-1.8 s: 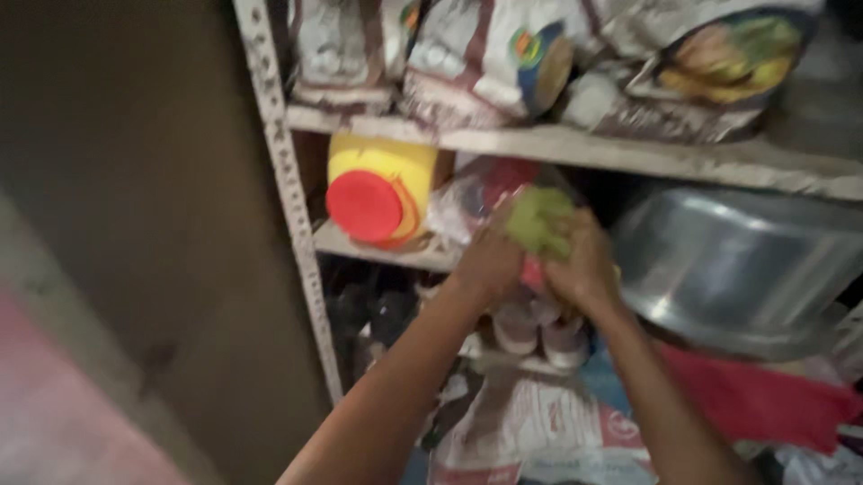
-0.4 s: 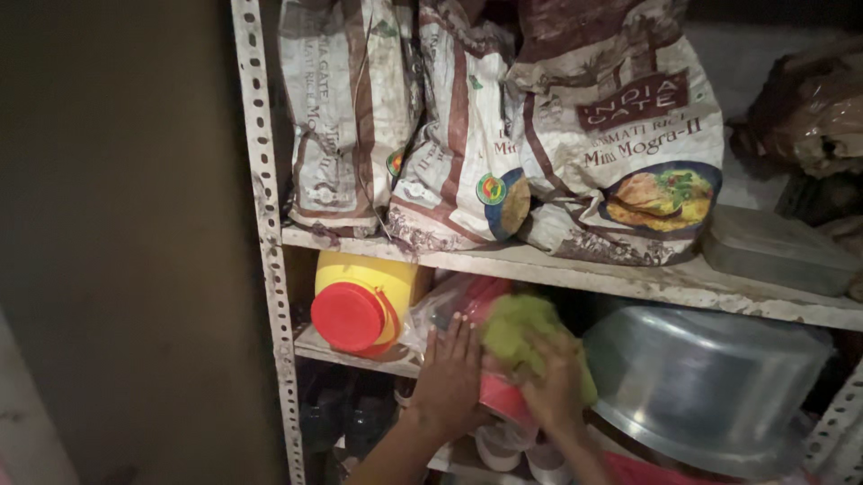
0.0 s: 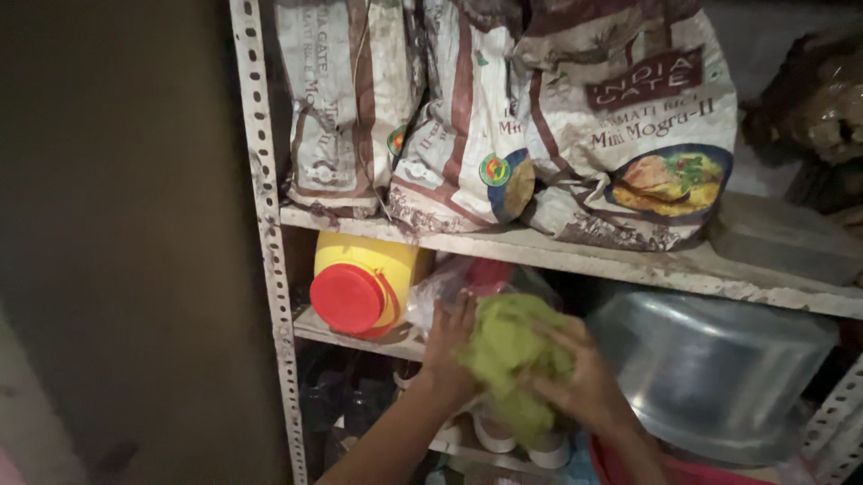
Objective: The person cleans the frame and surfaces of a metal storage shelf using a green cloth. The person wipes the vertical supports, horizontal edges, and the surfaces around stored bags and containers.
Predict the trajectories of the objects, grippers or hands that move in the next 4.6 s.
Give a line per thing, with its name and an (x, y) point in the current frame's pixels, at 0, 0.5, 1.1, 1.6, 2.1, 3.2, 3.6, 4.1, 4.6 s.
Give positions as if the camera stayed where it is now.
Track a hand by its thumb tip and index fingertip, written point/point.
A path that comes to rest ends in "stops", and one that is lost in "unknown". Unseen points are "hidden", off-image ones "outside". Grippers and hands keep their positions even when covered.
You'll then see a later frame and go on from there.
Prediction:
green cloth: (518, 356) (538, 312) (632, 330) (735, 335) (788, 348) (679, 277) (624, 279) (603, 274) (750, 316)
left hand: (488, 383)/(483, 316) (515, 352)/(516, 302) (549, 368)/(557, 292) (637, 402)/(658, 319) (663, 382)/(679, 311) (548, 345)/(554, 252) (566, 323)/(560, 254) (561, 333)/(557, 257) (553, 352)/(557, 255)
right hand: (539, 374)/(539, 323) (562, 327)/(553, 279) (653, 354)/(656, 308) (772, 376)/(775, 320) (793, 391)/(827, 358) (681, 286)/(702, 258) (635, 297)/(643, 253) (616, 288)/(627, 266) (758, 296)/(768, 285)

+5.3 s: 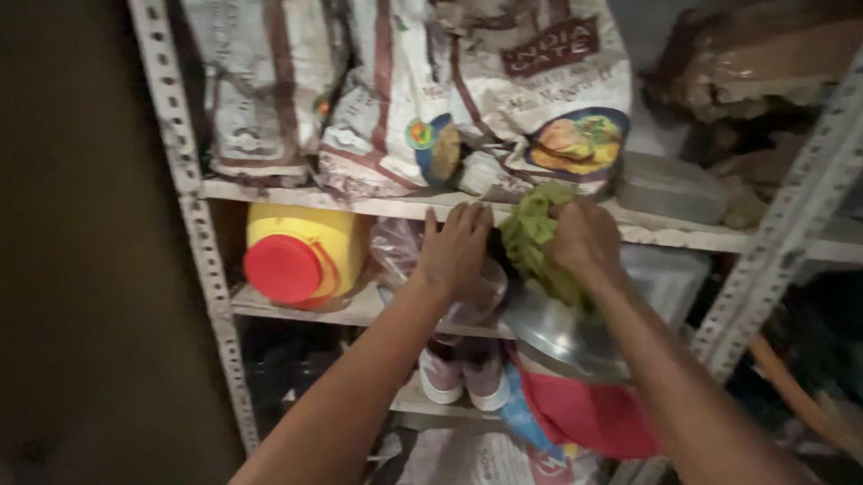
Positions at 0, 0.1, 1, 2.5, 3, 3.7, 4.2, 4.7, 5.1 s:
green cloth: (539, 236) (501, 233) (463, 212) (632, 224) (555, 247) (671, 257) (620, 259) (622, 267) (675, 248)
left hand: (483, 281)/(480, 205) (461, 277)/(464, 199) (491, 243)/(500, 200) (622, 270)/(604, 168) (526, 295)/(521, 207) (553, 311)/(525, 219) (554, 305)/(527, 218) (576, 298)/(566, 209) (661, 291)/(638, 206)
right hand: (549, 244)/(551, 217) (510, 242)/(513, 218) (483, 231)/(491, 207) (644, 190)/(662, 177) (584, 248)/(578, 205) (664, 250)/(660, 214) (624, 255)/(613, 214) (642, 272)/(625, 224) (692, 248)/(687, 211)

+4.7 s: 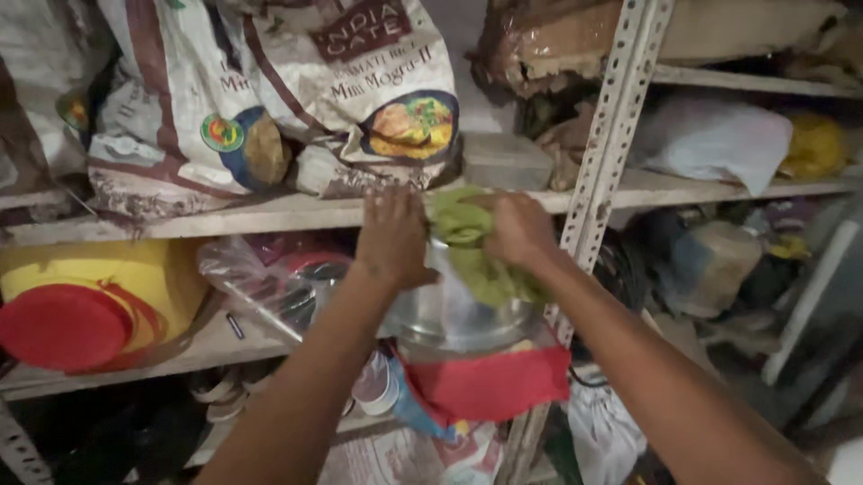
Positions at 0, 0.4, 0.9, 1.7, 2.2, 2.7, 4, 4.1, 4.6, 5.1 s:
green cloth: (475, 242) (518, 217) (529, 222) (612, 104) outside outside outside outside (812, 45) (670, 86)
left hand: (437, 282)/(413, 195) (512, 259)/(481, 183) (524, 263)/(487, 183) (583, 142)/(616, 58) (599, 41)/outside outside outside outside (682, 77)/outside (631, 121)/(637, 67)
right hand: (492, 244)/(470, 201) (532, 214)/(522, 182) (534, 215)/(518, 185) (586, 123)/(594, 95) (621, 37)/outside outside outside outside (829, 21)/(849, 1) (651, 90)/(679, 42)

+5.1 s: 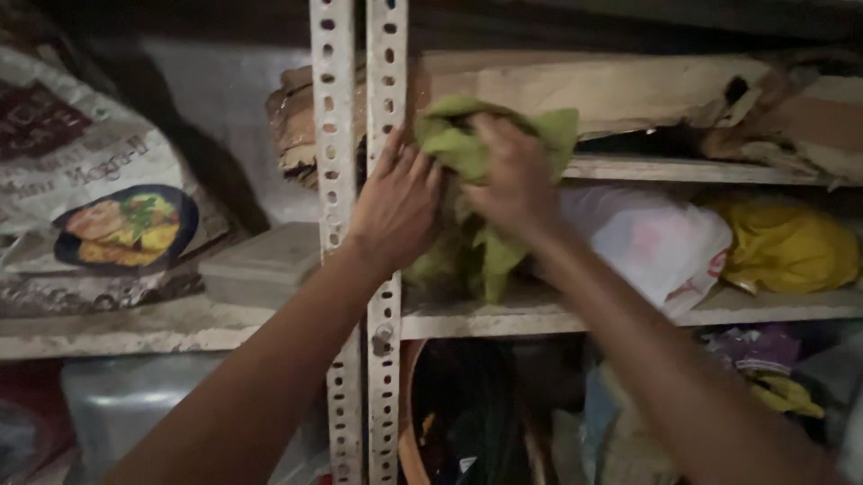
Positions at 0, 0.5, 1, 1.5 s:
green cloth: (483, 175) (569, 203) (521, 229) (509, 281)
left hand: (438, 218)/(434, 152) (451, 204)/(435, 135) (501, 287)/(476, 183) (491, 285)/(489, 216)
right hand: (460, 180)/(480, 121) (534, 166)/(550, 130) (490, 201)/(514, 167) (499, 270)/(505, 250)

